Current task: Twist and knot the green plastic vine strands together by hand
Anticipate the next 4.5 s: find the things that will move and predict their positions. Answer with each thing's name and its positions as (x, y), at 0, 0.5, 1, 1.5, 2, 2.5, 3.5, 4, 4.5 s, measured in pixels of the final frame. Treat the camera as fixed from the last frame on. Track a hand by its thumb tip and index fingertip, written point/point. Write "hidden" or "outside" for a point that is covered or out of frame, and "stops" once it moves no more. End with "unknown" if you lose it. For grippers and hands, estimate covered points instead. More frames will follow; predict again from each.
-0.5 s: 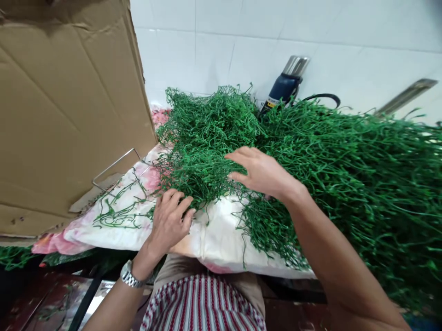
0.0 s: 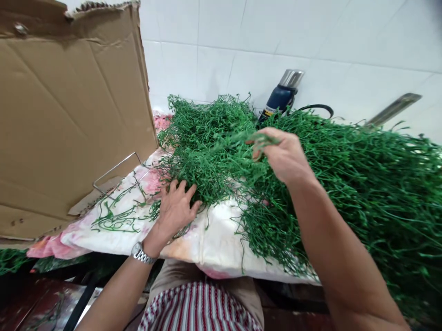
tangled heap of green plastic vines: (200, 171) (197, 180) stops
small bunch of green plastic vine strands: (245, 143) (254, 83) (299, 225) (250, 257) (208, 266) (216, 253) (228, 269) (224, 276) (222, 277)
left hand: (198, 200)/(195, 185) (207, 176)/(202, 168) (190, 210)/(189, 188) (183, 214)/(194, 200) (209, 260)/(212, 258) (211, 259)/(209, 267) (225, 256)/(231, 258) (227, 263)/(226, 268) (221, 264)/(221, 263)

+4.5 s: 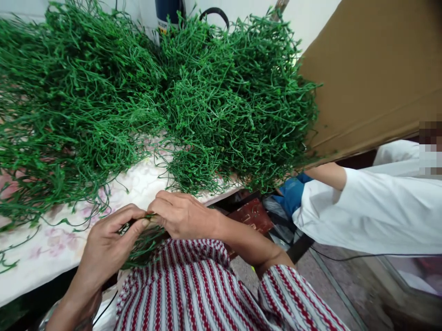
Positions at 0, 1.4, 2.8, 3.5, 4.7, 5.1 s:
small bunch of green plastic vine strands: (146, 232) (133, 233) (121, 238) (128, 237) (112, 246) (121, 238)
handful of plucked green vine strands: hidden hidden hidden hidden (164, 202) (139, 220)
left hand: (145, 221)/(147, 219) (132, 216)/(128, 216) (113, 214)/(124, 209) (128, 226)/(127, 231) (120, 221)/(128, 227) (120, 215)/(120, 220)
right hand: (156, 215)/(153, 215) (127, 229)/(131, 212) (127, 231)/(131, 226) (138, 224)/(136, 223) (147, 206)/(152, 212) (123, 237)/(130, 227)

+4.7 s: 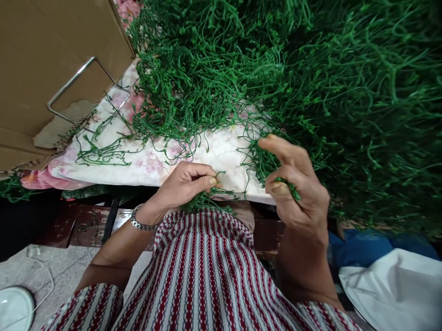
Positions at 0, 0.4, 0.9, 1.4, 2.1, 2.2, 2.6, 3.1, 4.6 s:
small bunch of green plastic vine strands: (207, 198) (210, 195) (211, 199) (214, 205) (208, 195) (207, 192) (207, 185) (211, 188) (213, 226)
handful of plucked green vine strands: (291, 189) (227, 187) (233, 191) (232, 196) (296, 170) (302, 173) (261, 171) (237, 182) (236, 218)
left hand: (224, 181)/(220, 189) (221, 176)/(215, 179) (220, 185)/(212, 187) (226, 176)/(214, 180) (216, 169)/(210, 170) (216, 166)/(209, 171) (218, 159)/(213, 168) (218, 179)/(216, 175) (217, 219)/(210, 223)
right hand: (269, 183)/(259, 190) (211, 195)/(215, 188) (218, 193)/(222, 195) (221, 192)/(223, 198) (299, 159)/(287, 165) (319, 157)/(303, 167) (237, 174)/(241, 161) (221, 185)/(223, 181) (228, 223)/(223, 228)

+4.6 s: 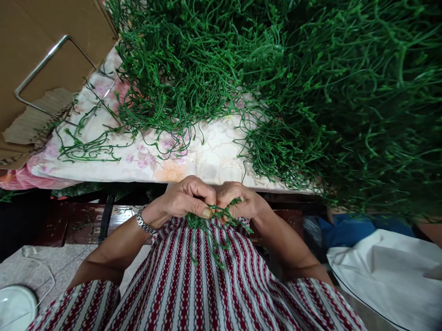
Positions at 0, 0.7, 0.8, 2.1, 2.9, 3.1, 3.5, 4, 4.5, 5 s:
small bunch of green plastic vine strands: (211, 221) (213, 182) (213, 180) (216, 181) (217, 192) (217, 205) (210, 194) (210, 184) (209, 195) (216, 191)
handful of plucked green vine strands: (233, 211) (233, 181) (232, 179) (237, 179) (238, 187) (236, 194) (259, 178) (280, 193) (238, 186) (231, 192)
left hand: (215, 214)/(207, 218) (211, 183)/(206, 188) (212, 181)/(211, 185) (217, 180)/(212, 189) (218, 192)/(207, 198) (220, 206)/(200, 205) (220, 190)/(202, 193) (219, 180)/(216, 186) (219, 183)/(215, 191) (218, 188)/(205, 196)
right hand: (225, 218)/(220, 222) (214, 189)/(221, 182) (213, 186)/(218, 182) (220, 185)/(222, 185) (221, 192)/(224, 194) (223, 207)/(227, 206) (237, 174)/(238, 177) (253, 174)/(255, 179) (224, 184)/(223, 183) (226, 189)/(226, 194)

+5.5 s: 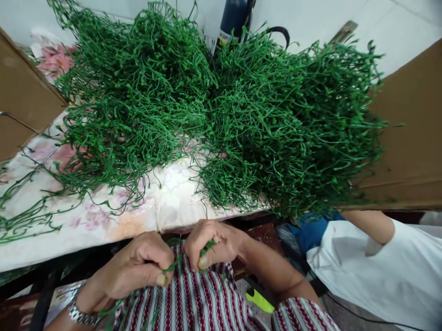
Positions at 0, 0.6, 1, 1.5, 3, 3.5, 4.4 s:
small bunch of green plastic vine strands: (168, 268) (142, 223) (142, 222) (161, 212) (168, 246) (166, 255) (165, 230)
left hand: (171, 271)/(160, 287) (146, 189)/(141, 192) (156, 193)/(150, 199) (163, 201)/(158, 206) (169, 255)/(157, 263) (166, 265)/(148, 271) (169, 230)/(164, 239)
right hand: (197, 273)/(200, 271) (215, 171)/(219, 150) (235, 169)/(228, 159) (166, 213)/(161, 201) (169, 245)/(178, 250) (168, 251)/(172, 259) (167, 235)/(172, 230)

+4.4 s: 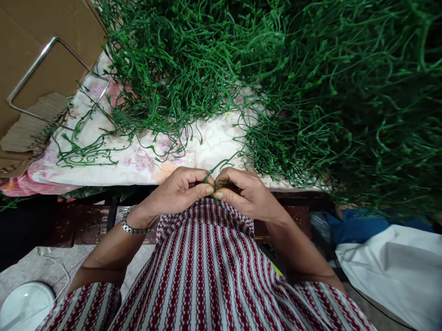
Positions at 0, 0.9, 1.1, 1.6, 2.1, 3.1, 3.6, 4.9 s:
small bunch of green plastic vine strands: (212, 188) (211, 200) (207, 194) (208, 172) (206, 172) (182, 185) (207, 193) (210, 187)
left hand: (218, 189)/(210, 196) (210, 205)/(197, 209) (213, 199)/(201, 203) (215, 172)/(210, 179) (213, 167)/(211, 174) (186, 134)/(181, 153) (202, 124)/(211, 121) (211, 172)/(215, 175)
right hand: (214, 193)/(217, 189) (223, 202)/(217, 210) (227, 200)/(223, 207) (220, 173)/(214, 174) (211, 182)/(211, 185) (229, 174)/(222, 176) (218, 176)/(215, 175) (209, 178)/(218, 179)

